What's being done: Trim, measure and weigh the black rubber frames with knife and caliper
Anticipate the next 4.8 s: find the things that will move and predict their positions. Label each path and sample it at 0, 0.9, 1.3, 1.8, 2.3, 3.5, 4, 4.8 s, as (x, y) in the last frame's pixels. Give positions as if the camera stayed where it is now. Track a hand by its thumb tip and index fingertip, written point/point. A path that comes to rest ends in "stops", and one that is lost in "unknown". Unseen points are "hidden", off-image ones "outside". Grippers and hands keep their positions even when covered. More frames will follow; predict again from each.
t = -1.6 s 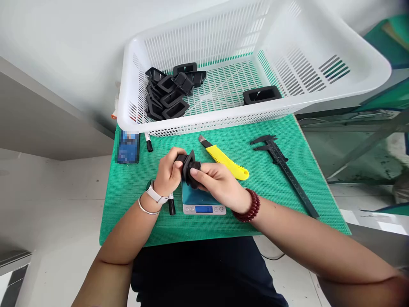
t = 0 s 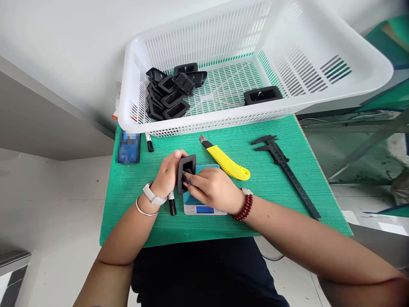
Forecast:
black rubber frame: (187, 173) (187, 155) (188, 161) (188, 169) (186, 168) (186, 164) stops
small black cloth: (190, 182) (201, 164) (194, 173) (193, 182) (190, 180) (190, 177) stops
left hand: (176, 150)/(187, 167) (188, 158)/(186, 146) (177, 151)/(187, 148) (189, 150)/(196, 159) (189, 151)/(191, 160) (183, 148)/(189, 155) (186, 148)/(192, 156) (185, 151)/(191, 149)
right hand: (185, 184)/(178, 177) (190, 170)/(194, 174) (189, 176)/(197, 189) (191, 184)/(184, 185) (187, 185)/(186, 187) (185, 179)/(194, 192) (190, 179)/(183, 177) (191, 180)/(187, 177)

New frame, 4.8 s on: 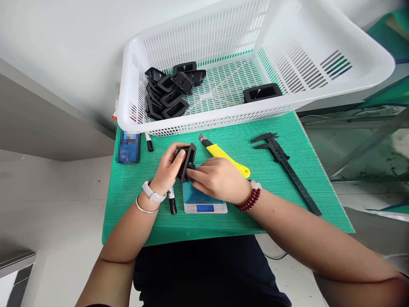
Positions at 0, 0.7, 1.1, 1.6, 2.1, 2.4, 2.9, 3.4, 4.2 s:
black rubber frame: (187, 163) (182, 162) (193, 156) (187, 160) (186, 162) (188, 163) (190, 160) (189, 163) (176, 156)
small black cloth: (191, 174) (186, 177) (201, 165) (198, 167) (198, 169) (198, 171) (200, 168) (198, 171) (191, 170)
left hand: (184, 150)/(190, 148) (176, 144)/(189, 151) (183, 159)/(198, 142) (188, 174)/(193, 152) (189, 170)/(185, 167) (187, 165)/(187, 171) (186, 163)/(193, 156) (184, 167)/(192, 159) (156, 144)/(175, 153)
right hand: (190, 179)/(186, 175) (187, 180)/(181, 173) (188, 174)/(189, 165) (187, 177)/(199, 185) (187, 179)/(207, 187) (188, 180)/(202, 186) (186, 175)/(196, 181) (186, 182)/(195, 188) (186, 175)/(182, 177)

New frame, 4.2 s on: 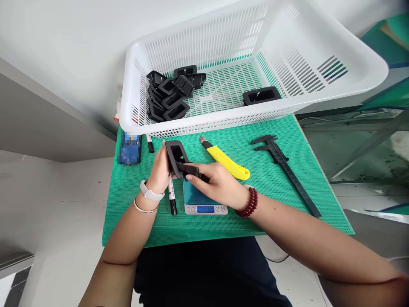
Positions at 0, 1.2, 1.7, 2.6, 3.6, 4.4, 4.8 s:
black rubber frame: (177, 158) (187, 152) (189, 155) (194, 167) (193, 160) stops
small black cloth: (192, 171) (202, 166) (201, 171) (194, 178) (202, 161) (206, 161) (203, 167)
left hand: (158, 145)/(176, 154) (187, 164)/(187, 135) (186, 166)/(191, 142) (179, 155)/(200, 157) (188, 157)/(193, 145) (191, 162)/(191, 149) (192, 164)/(191, 150)
right hand: (187, 176)/(183, 178) (191, 173)/(205, 186) (189, 181)/(203, 187) (185, 188)/(195, 184) (197, 163)/(189, 157) (203, 159)/(197, 154) (195, 161)/(191, 162)

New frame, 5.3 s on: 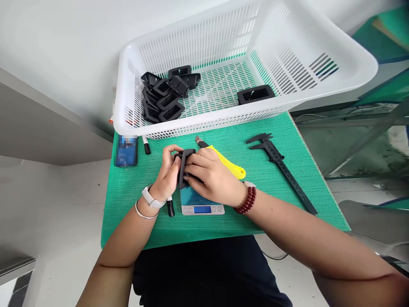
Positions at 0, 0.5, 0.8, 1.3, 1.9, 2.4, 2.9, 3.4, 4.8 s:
black rubber frame: (184, 167) (187, 173) (188, 165) (188, 175) (186, 167) (177, 168) (174, 165) (169, 163) (179, 171)
small black cloth: (190, 172) (195, 160) (178, 180) (197, 157) (171, 184) (179, 183) (176, 180) (180, 176) (193, 163)
left hand: (179, 156)/(182, 152) (182, 155)/(188, 155) (182, 155)/(186, 156) (184, 156)/(191, 158) (180, 155)/(186, 156) (172, 151)/(177, 154) (168, 150)/(173, 152) (158, 148)/(167, 155) (173, 157)/(179, 154)
right hand: (184, 175)/(182, 175) (201, 156)/(196, 153) (184, 184)/(177, 181) (202, 154)/(191, 151) (182, 192)/(169, 187) (184, 193)/(177, 192) (183, 192)/(173, 185) (186, 184)/(176, 179) (196, 161)/(194, 162)

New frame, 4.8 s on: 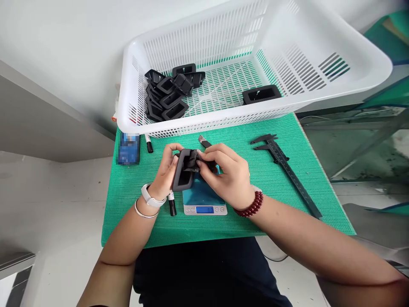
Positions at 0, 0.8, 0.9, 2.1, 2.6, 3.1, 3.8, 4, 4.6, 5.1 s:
black rubber frame: (183, 171) (194, 165) (195, 163) (184, 159) (183, 161) (175, 157) (178, 157) (185, 155) stops
small black cloth: (198, 162) (178, 184) (184, 177) (182, 177) (205, 149) (195, 169) (208, 150) (208, 151) (199, 167) (202, 158)
left hand: (177, 156)/(184, 153) (190, 158)/(192, 154) (198, 165)/(196, 157) (175, 149)/(183, 151) (172, 148)/(181, 153) (166, 143)/(176, 150) (184, 160)/(177, 149) (166, 157)/(188, 144) (170, 159)/(185, 137) (173, 166)/(187, 138)
right hand: (201, 160)/(199, 161) (189, 185)/(188, 187) (195, 175)/(194, 178) (189, 184)/(184, 185) (208, 158)/(205, 157) (202, 171)/(197, 172) (211, 155)/(215, 155) (207, 152)/(211, 150) (197, 167)/(194, 167) (200, 161)/(196, 158)

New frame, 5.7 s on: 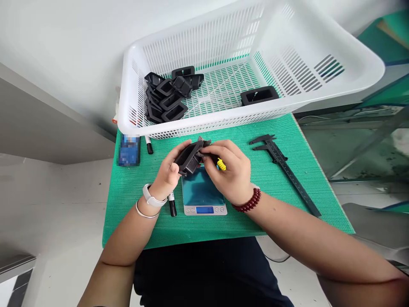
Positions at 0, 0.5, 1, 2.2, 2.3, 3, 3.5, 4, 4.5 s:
black rubber frame: (188, 158) (184, 157) (188, 164) (178, 168) (173, 164) (165, 163) (165, 159) (165, 157) (174, 158)
small black cloth: (204, 152) (193, 161) (202, 152) (185, 168) (182, 174) (194, 176) (199, 158) (194, 170) (199, 168)
left hand: (173, 163)/(192, 142) (164, 164)/(191, 142) (173, 154)/(186, 151) (166, 147)/(174, 156) (156, 141)/(166, 151) (137, 144)/(155, 148) (132, 143)/(152, 145) (130, 146)/(150, 144) (139, 149)/(163, 147)
right hand: (206, 156)/(199, 154) (196, 176)/(184, 166) (202, 161)/(191, 154) (188, 184)/(178, 181) (187, 191)/(182, 190) (194, 180)/(184, 179) (203, 155)/(209, 155) (187, 169)/(195, 169) (189, 166)/(194, 160)

